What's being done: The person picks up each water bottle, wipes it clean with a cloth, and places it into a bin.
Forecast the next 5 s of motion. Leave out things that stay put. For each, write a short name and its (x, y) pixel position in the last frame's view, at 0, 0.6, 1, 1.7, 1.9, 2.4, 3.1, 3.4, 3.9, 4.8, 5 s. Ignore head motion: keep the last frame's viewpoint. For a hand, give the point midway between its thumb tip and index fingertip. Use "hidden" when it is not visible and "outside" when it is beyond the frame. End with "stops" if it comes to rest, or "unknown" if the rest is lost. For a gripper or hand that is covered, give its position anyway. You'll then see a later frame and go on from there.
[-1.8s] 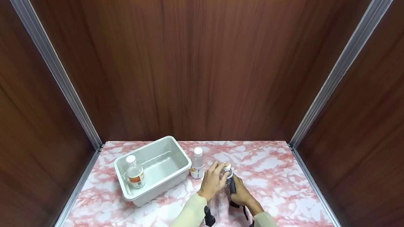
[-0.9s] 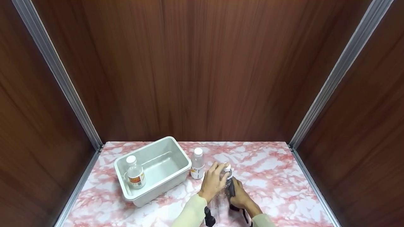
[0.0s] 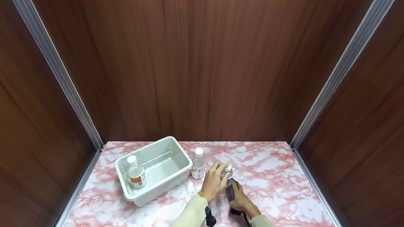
dark gray folded cloth: (230, 191) (231, 191) (236, 188) (242, 177) (242, 175) (240, 171) (239, 172) (239, 175) stops
right hand: (236, 189) (236, 188) (240, 185) (247, 176) (247, 173) (245, 169) (243, 170) (241, 171) stops

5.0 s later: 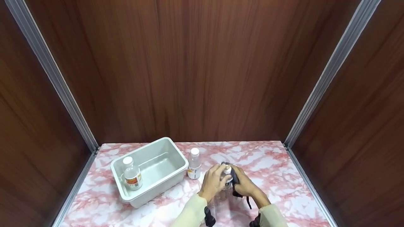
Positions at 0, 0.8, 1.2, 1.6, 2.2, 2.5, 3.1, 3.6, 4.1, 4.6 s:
dark gray folded cloth: (234, 177) (234, 178) (234, 179) (235, 180) (234, 184) (234, 186) (234, 187) (233, 189) stops
right hand: (235, 173) (234, 174) (234, 174) (235, 175) (233, 178) (233, 180) (233, 183) (234, 184) (233, 186) (234, 188)

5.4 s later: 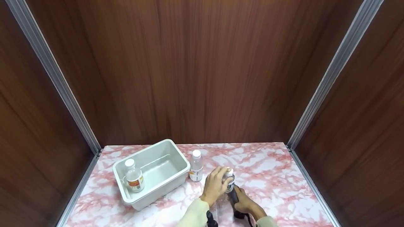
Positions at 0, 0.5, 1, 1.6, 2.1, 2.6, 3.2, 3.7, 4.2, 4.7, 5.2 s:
dark gray folded cloth: (234, 197) (240, 190) (243, 175) (241, 176) (240, 180) (241, 182) (240, 187) (239, 191) (238, 194) stops
right hand: (237, 192) (241, 184) (246, 171) (243, 171) (241, 175) (240, 176) (238, 180) unknown

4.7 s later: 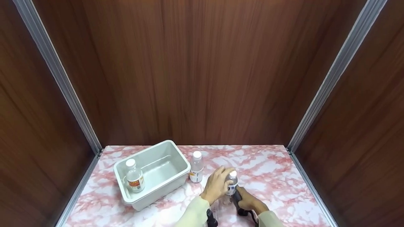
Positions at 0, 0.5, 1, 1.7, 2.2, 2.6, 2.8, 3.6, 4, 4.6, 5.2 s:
clear water bottle with blue label: (231, 187) (231, 188) (227, 190) (215, 192) (199, 186) (183, 175) (177, 171) (156, 155) (152, 154) (149, 158) (148, 162)
left hand: (237, 173) (237, 173) (234, 176) (220, 177) (202, 168) (185, 158) (180, 154) (155, 139) (152, 137) (150, 142) (148, 147)
right hand: (237, 193) (239, 191) (243, 192) (237, 192) (224, 177) (208, 174) (204, 174) (188, 175) (184, 175) (182, 181) (181, 182)

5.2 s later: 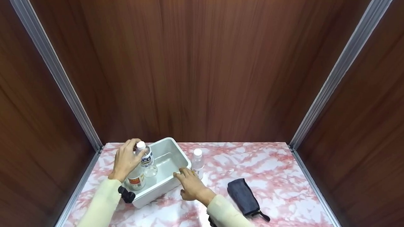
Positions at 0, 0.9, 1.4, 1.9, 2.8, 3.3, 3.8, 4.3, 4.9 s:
dark gray folded cloth: (244, 196) (244, 196) (244, 196) (244, 196) (244, 196) (244, 196) (244, 196) (244, 196) (238, 190)
left hand: (147, 144) (151, 149) (152, 152) (152, 150) (151, 147) (159, 143) (179, 147) (196, 159) (204, 171)
right hand: (182, 180) (182, 181) (182, 181) (182, 181) (182, 181) (183, 176) (204, 175) (223, 184) (237, 189)

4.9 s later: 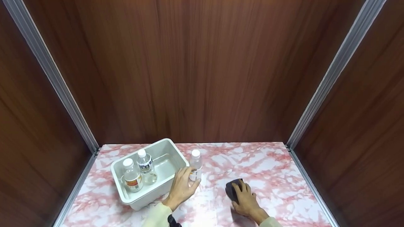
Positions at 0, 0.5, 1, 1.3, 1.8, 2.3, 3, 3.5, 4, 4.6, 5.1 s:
dark gray folded cloth: (237, 190) (237, 191) (236, 191) (236, 191) (234, 189) (231, 178) (229, 175) (230, 172) (231, 172) (230, 172) (224, 173)
clear water bottle with orange and white label: (196, 166) (196, 166) (196, 166) (196, 166) (196, 166) (196, 167) (197, 168) (200, 172) (206, 179) (209, 182) (209, 183)
left hand: (202, 172) (203, 176) (203, 174) (202, 173) (200, 166) (198, 158) (201, 155) (207, 159) (214, 164) (217, 167) (216, 168)
right hand: (235, 190) (238, 192) (239, 192) (240, 192) (239, 187) (237, 178) (235, 175) (236, 172) (237, 172) (236, 171) (231, 172)

